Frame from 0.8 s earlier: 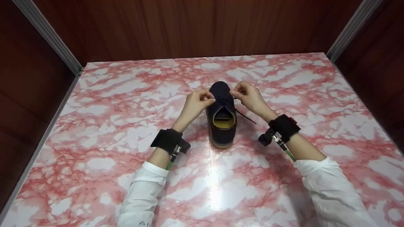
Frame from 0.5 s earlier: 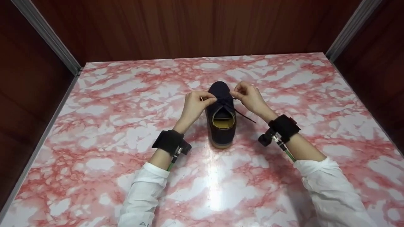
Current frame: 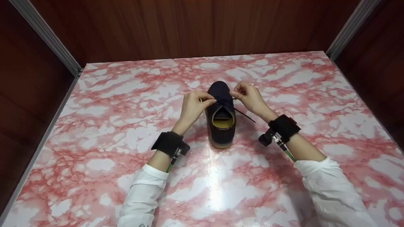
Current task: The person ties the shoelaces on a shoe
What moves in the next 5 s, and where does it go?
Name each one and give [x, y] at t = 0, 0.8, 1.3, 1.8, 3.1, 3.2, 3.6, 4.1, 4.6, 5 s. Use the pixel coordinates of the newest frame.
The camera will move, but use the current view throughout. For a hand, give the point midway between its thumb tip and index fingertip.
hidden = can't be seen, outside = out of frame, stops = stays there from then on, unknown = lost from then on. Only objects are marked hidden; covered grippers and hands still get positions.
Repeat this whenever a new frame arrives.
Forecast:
left hand: [217, 97] [217, 104] [214, 106] [212, 108] [208, 113] [208, 112] [209, 113] [203, 114] stops
right hand: [237, 91] [237, 91] [237, 91] [239, 91] [243, 91] [243, 92] [243, 92] [244, 93] stops

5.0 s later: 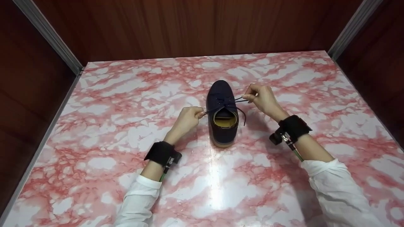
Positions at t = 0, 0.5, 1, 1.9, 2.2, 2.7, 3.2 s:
left hand: [205, 114] [204, 110] [217, 98] [226, 99] [225, 100] [223, 100] [230, 99]
right hand: [248, 95] [247, 94] [245, 86] [235, 95] [229, 97] [233, 99] [238, 95]

